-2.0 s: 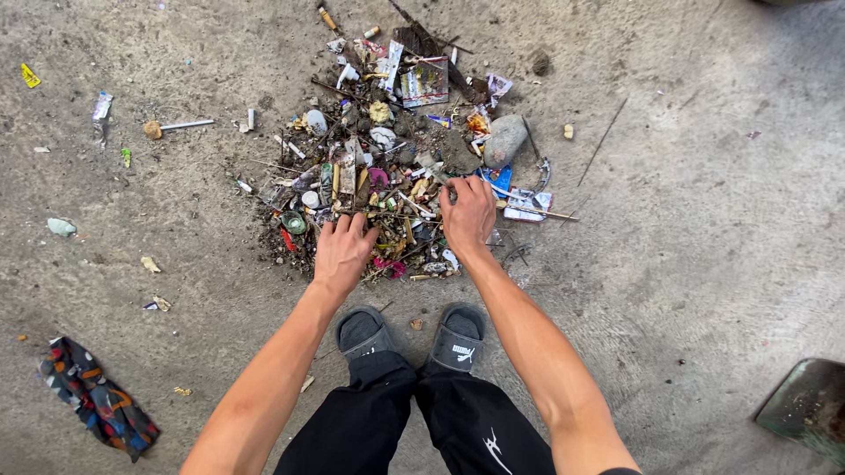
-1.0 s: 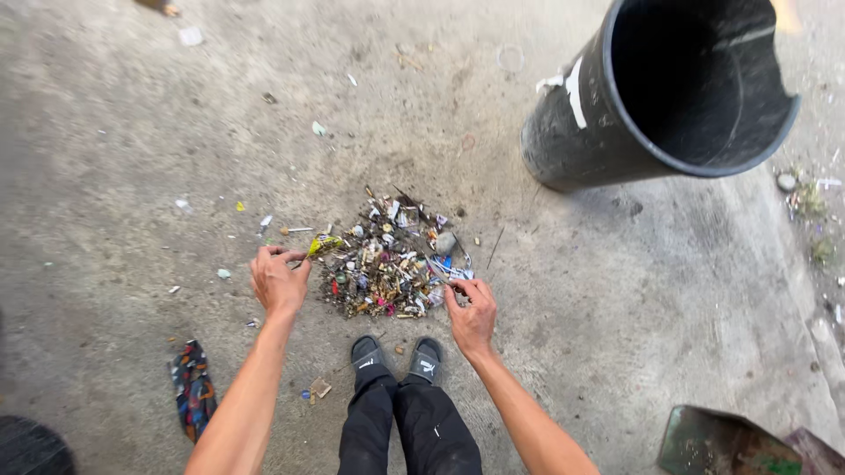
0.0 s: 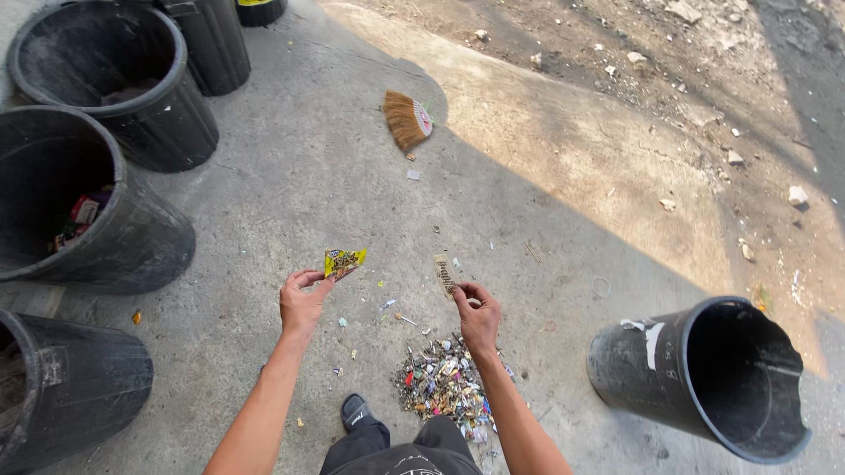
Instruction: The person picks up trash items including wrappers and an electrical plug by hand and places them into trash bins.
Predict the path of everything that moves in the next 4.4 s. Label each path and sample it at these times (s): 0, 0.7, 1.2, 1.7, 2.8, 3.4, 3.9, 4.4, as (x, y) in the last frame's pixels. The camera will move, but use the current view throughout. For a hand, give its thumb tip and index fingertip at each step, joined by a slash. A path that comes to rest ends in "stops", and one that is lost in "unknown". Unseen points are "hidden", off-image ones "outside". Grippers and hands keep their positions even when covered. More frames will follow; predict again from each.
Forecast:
yellow snack wrapper: (343, 263) (293, 156) (243, 66) outside outside outside outside outside
clear wrapper with dark lettering: (445, 274) (378, 105) outside outside outside hidden hidden hidden
left hand: (331, 281)/(325, 277) (278, 137)/(273, 139) (215, 17)/(213, 23) outside outside outside outside outside
right hand: (456, 290)/(456, 288) (388, 113)/(388, 115) outside outside outside outside outside outside

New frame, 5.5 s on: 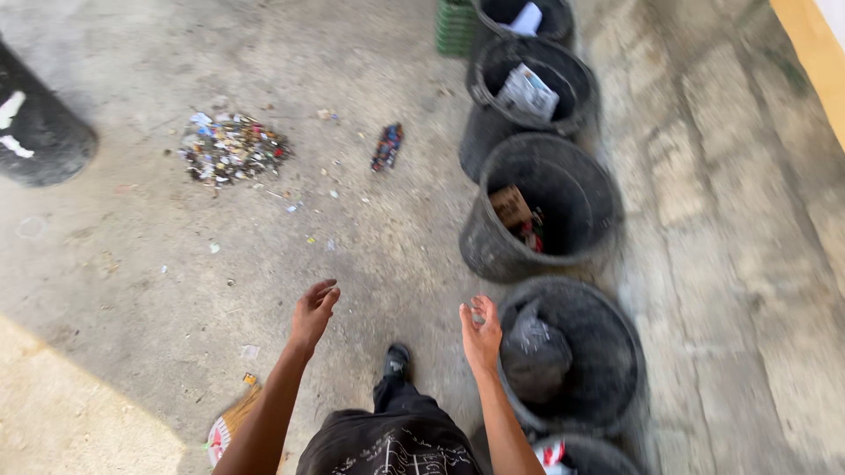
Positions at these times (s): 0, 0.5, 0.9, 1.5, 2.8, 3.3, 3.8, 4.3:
dark cloth with colorful pattern: (387, 146) (387, 146) (387, 146) (387, 146) (387, 146) (391, 150) (385, 121) (383, 16)
small beige wrapper scrap: (325, 115) (325, 115) (325, 115) (325, 115) (325, 115) (325, 113) (331, 109) (325, 6)
left hand: (336, 289)/(335, 279) (291, 234)/(293, 230) (274, 132)/(276, 133) (309, 49)/(313, 54) (322, 131)/(320, 134) (325, 122)/(318, 123) (330, 116)/(327, 118) (324, 19)/(322, 22)
right hand: (463, 307)/(477, 295) (420, 206)/(429, 195) (400, 122)/(410, 115) (397, 49)/(404, 47) (389, 167)/(400, 167) (391, 172)/(396, 173) (386, 143)/(390, 143) (395, 30)/(398, 29)

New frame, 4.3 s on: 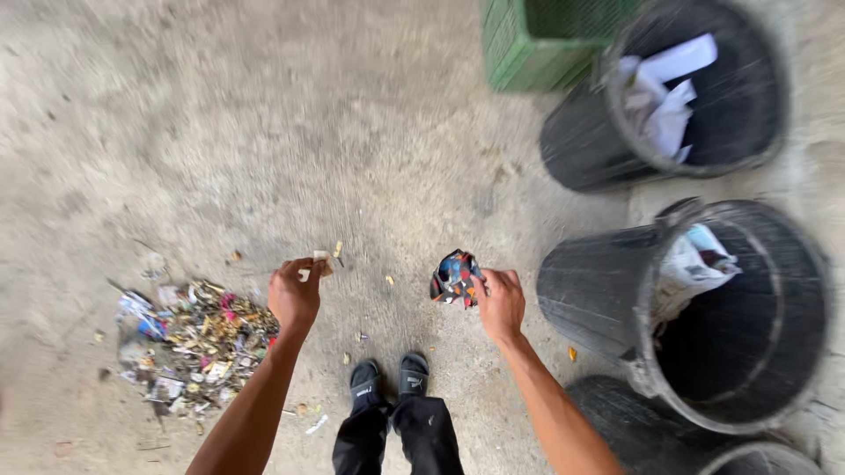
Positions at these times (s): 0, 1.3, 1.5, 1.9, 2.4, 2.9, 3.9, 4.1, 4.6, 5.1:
dark cloth with colorful pattern: (456, 278) outside outside outside outside outside outside outside outside outside
small beige wrapper scrap: (319, 264) outside outside outside outside outside outside outside outside outside
left hand: (319, 261)/(314, 261) outside outside outside outside outside outside outside outside outside
right hand: (474, 277)/(481, 272) outside outside outside outside outside outside outside outside outside

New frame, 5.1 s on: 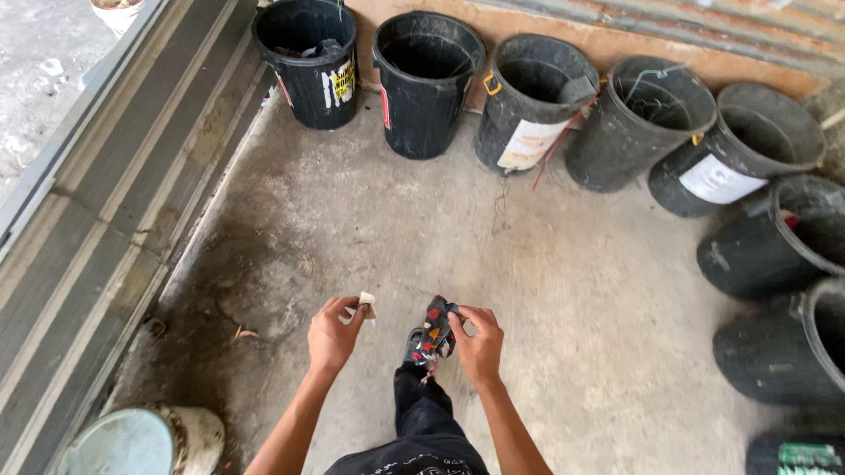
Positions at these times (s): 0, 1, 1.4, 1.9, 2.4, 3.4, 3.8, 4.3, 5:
dark cloth with colorful pattern: (430, 335) (374, 60) (342, 9) outside outside hidden hidden hidden hidden
small beige wrapper scrap: (367, 306) (324, 61) (294, 15) outside outside (468, 32) (527, 117) (580, 243) outside
left hand: (364, 307)/(359, 303) (323, 60)/(319, 62) (294, 16)/(289, 17) outside outside (467, 30)/(470, 28) (527, 114)/(531, 116) (581, 240)/(586, 246) outside
right hand: (452, 316)/(459, 309) (383, 46)/(386, 43) outside outside outside (459, 62)/(480, 74) (493, 137)/(502, 160) (522, 247)/(517, 272) outside

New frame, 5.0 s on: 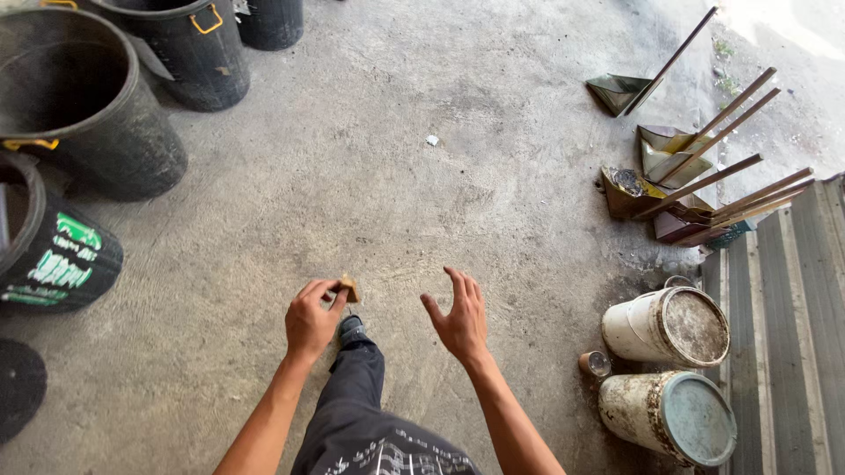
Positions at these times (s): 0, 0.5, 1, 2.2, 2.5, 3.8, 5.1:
small beige wrapper scrap: (347, 289) (361, 130) (393, 16) outside outside outside outside
left hand: (346, 291)/(338, 283) (359, 127)/(354, 125) (392, 14)/(388, 15) outside outside outside outside
right hand: (424, 296)/(448, 267) (426, 138)/(451, 125) (450, 21)/(469, 13) outside outside outside outside

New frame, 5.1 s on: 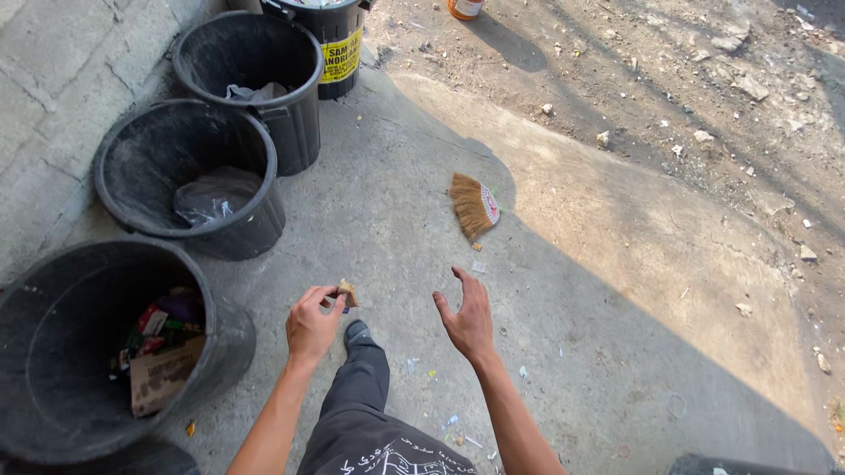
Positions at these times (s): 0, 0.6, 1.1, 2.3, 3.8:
small beige wrapper scrap: (347, 294) (334, 101) outside outside hidden
left hand: (341, 299)/(335, 292) (330, 102)/(325, 97) outside outside (598, 180)/(602, 185)
right hand: (435, 298)/(455, 271) (411, 112)/(430, 98) outside outside (544, 219)/(549, 249)

